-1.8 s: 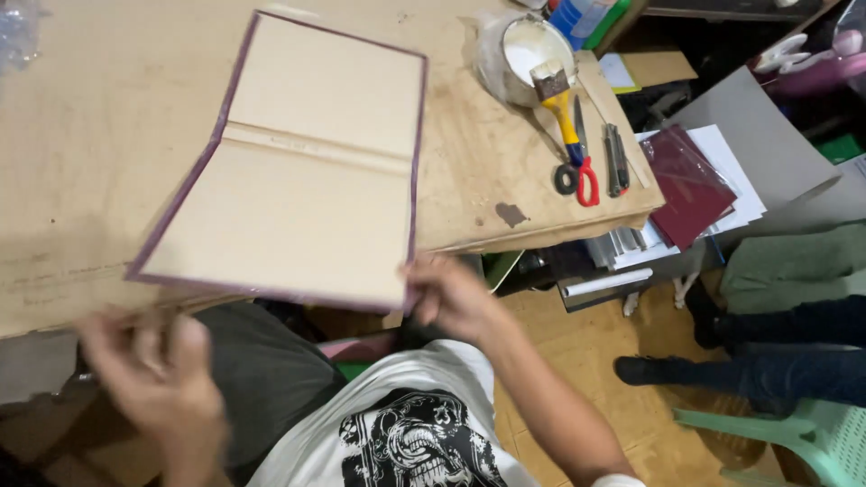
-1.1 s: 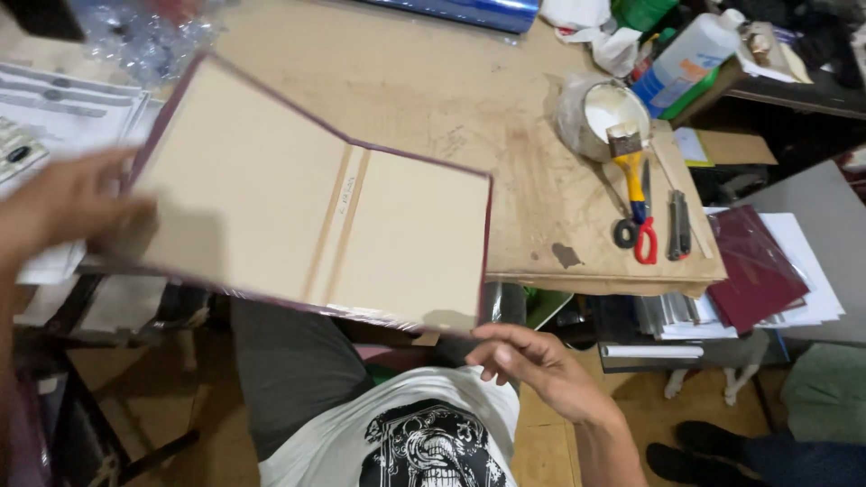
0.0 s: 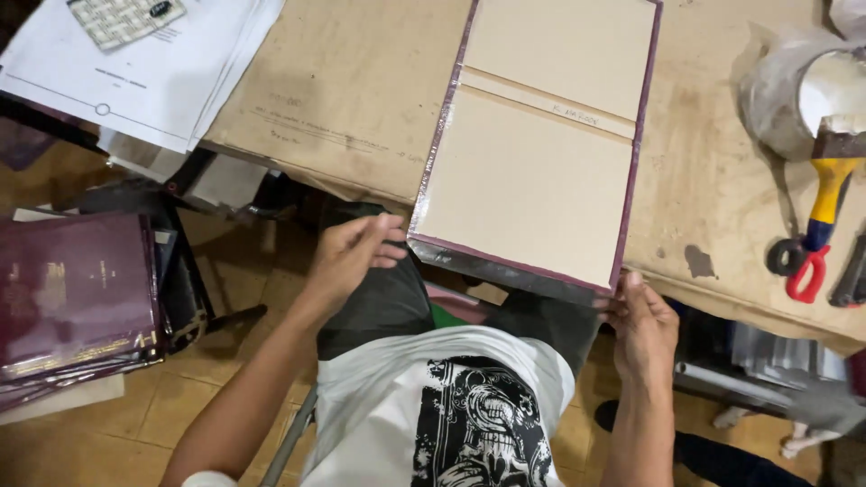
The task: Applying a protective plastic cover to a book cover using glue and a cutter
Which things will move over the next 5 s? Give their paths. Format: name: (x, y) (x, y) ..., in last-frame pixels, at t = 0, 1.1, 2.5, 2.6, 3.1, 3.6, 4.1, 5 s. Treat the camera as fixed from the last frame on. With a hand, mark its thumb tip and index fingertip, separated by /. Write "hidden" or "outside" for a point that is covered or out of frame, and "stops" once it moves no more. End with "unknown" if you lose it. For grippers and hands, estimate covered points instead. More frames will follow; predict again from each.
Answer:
maroon hardcover book cover with clear plastic wrap: (545, 111) (576, 72) stops
glue brush with yellow and blue handle: (831, 179) (831, 179) (831, 179) (831, 179) (831, 179) (836, 166) outside outside
left hand: (385, 219)/(397, 221) (448, 153)/(446, 117) (445, 160)/(445, 129) (446, 159)/(446, 128) (448, 158)/(448, 130) (476, 148)/(476, 119) (487, 139)/(486, 107) (782, 82)/(771, 85)
right hand: (633, 277)/(616, 280) (681, 208)/(676, 197) (672, 210)/(670, 198) (674, 211)/(672, 198) (669, 209)/(672, 196) (849, 179)/(796, 170) outside/(864, 159) outside

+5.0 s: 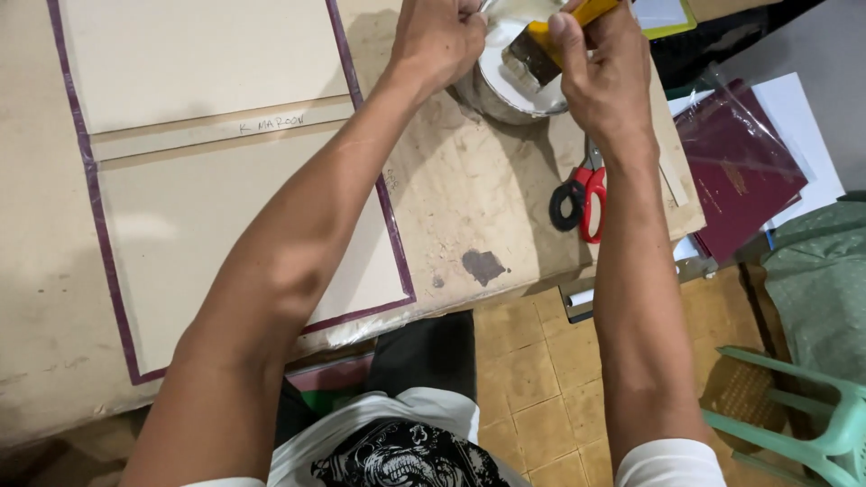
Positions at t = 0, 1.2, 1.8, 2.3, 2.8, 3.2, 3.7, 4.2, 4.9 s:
glue brush with yellow and blue handle: (558, 30) (641, 63) (589, 248) (636, 173) (636, 171) (566, 282) (455, 245) (443, 245) (432, 372)
left hand: (475, 20)/(461, 35) outside/(471, 16) outside/(468, 11) outside outside (288, 160)/(282, 136) (88, 342)/(88, 303) (134, 349)/(127, 317) (178, 382)/(171, 356)
right hand: (557, 19)/(567, 20) (601, 70)/(611, 62) (584, 254)/(575, 243) (627, 175)/(621, 177) (637, 162)/(647, 155) (576, 270)/(568, 238) (461, 227)/(457, 226) (454, 232)/(446, 229) (422, 355)/(419, 352)

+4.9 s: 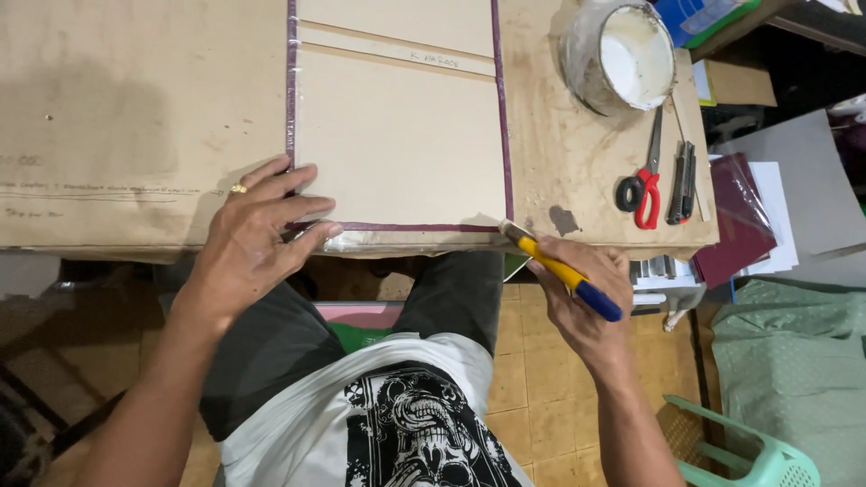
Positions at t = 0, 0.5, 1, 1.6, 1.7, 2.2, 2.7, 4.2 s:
glue brush with yellow and blue handle: (552, 264) (512, 291) (509, 265) (452, 276) (396, 312) (385, 270) (304, 373) (393, 299)
left hand: (330, 231)/(333, 208) (332, 232)/(324, 206) (335, 230)/(322, 205) (313, 218)/(316, 204) (304, 208)/(319, 200) (269, 188)/(306, 191) (267, 192)/(311, 190) (305, 197)/(308, 200)
right hand: (529, 262)/(535, 254) (515, 296)/(507, 287) (492, 290)/(479, 295) (399, 330)/(397, 319) (382, 335)/(384, 323) (324, 383)/(299, 376) (302, 362)/(288, 353) (394, 324)/(389, 315)

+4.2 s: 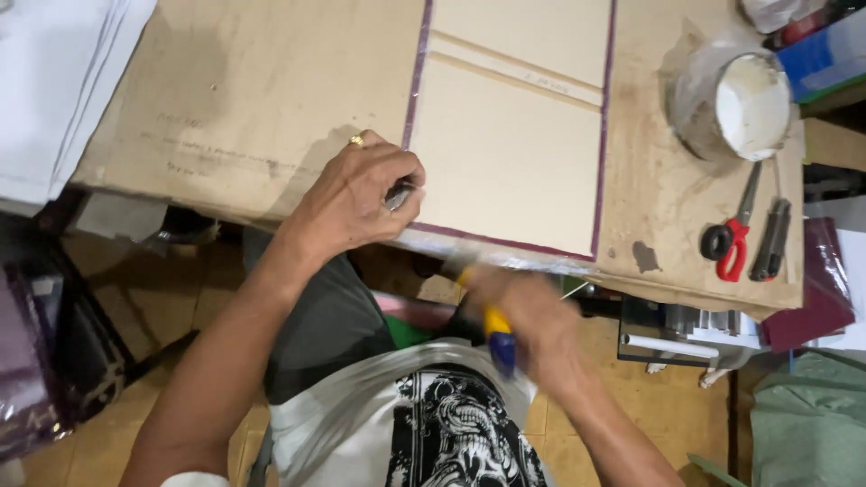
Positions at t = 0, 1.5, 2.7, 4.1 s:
glue brush with yellow and blue handle: (484, 304) (643, 293) (399, 385) (750, 205)
left hand: (413, 192)/(414, 194) (526, 219)/(508, 116) (473, 167)/(492, 113) (476, 233)/(475, 231)
right hand: (483, 329)/(478, 318) (603, 315)/(597, 304) (411, 379)/(386, 363) (598, 247)/(590, 237)

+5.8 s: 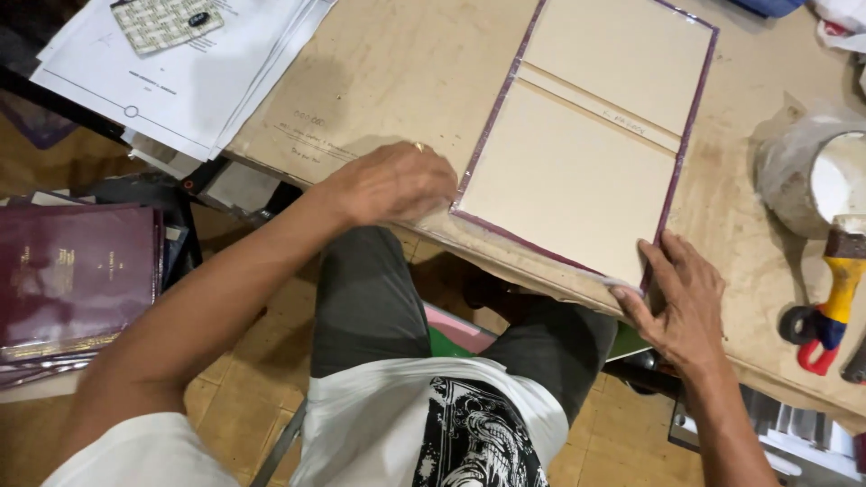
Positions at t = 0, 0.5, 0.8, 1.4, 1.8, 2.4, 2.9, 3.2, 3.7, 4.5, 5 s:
left hand: (444, 195)/(451, 199) (436, 198)/(447, 202) (447, 211)/(425, 214) (473, 215)/(490, 158) (551, 259)/(568, 175) (571, 241)/(573, 179) (571, 208)/(582, 168) (508, 224)/(530, 152) (491, 199)/(505, 156) (489, 203)/(509, 148) (549, 239)/(570, 163)
right hand: (620, 296)/(642, 244) (620, 297)/(641, 245) (620, 296)/(640, 241) (636, 278)/(636, 243) (642, 276)/(638, 242) (565, 253)/(570, 198) (585, 220)/(574, 195) (587, 219)/(580, 193) (547, 214)/(553, 179) (495, 196)/(513, 156) (540, 223)/(544, 176)

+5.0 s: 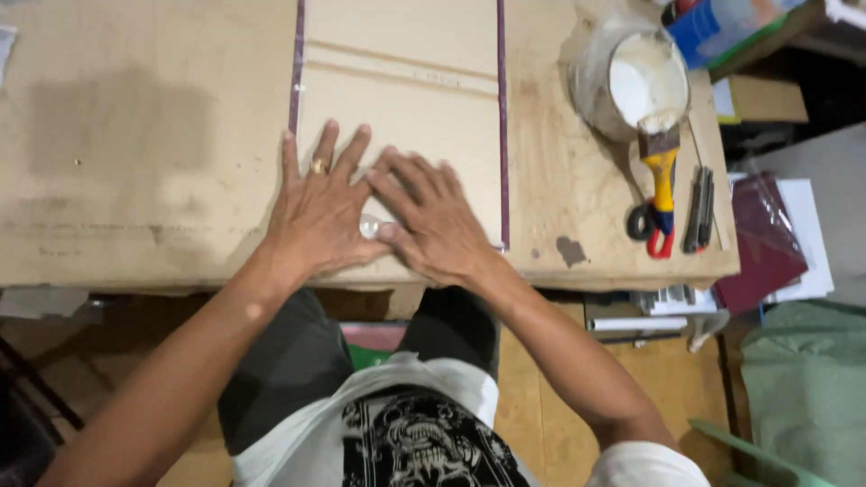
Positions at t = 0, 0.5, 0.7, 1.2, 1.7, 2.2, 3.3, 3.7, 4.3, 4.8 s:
maroon hardcover book cover with clear plastic wrap: (402, 74) (402, 74) (402, 74) (402, 70) (411, 164) (378, 240) (448, 318) (435, 244) (429, 265) (421, 292)
left hand: (398, 238)/(391, 151) (413, 242)/(390, 157) (400, 223)/(389, 159) (265, 169)/(262, 139) (194, 245)/(223, 196) (267, 257)/(248, 230) (309, 407)/(384, 447) (308, 295)/(306, 265) (323, 312)/(326, 327) (303, 301)/(315, 248)
right hand: (380, 227)/(367, 174) (481, 213)/(472, 170) (470, 229)/(465, 187) (538, 206)/(538, 170) (531, 257)/(521, 265) (501, 317)/(508, 353) (544, 317)/(532, 292) (521, 293)/(507, 264) (515, 308)/(490, 274) (511, 311)/(492, 295)

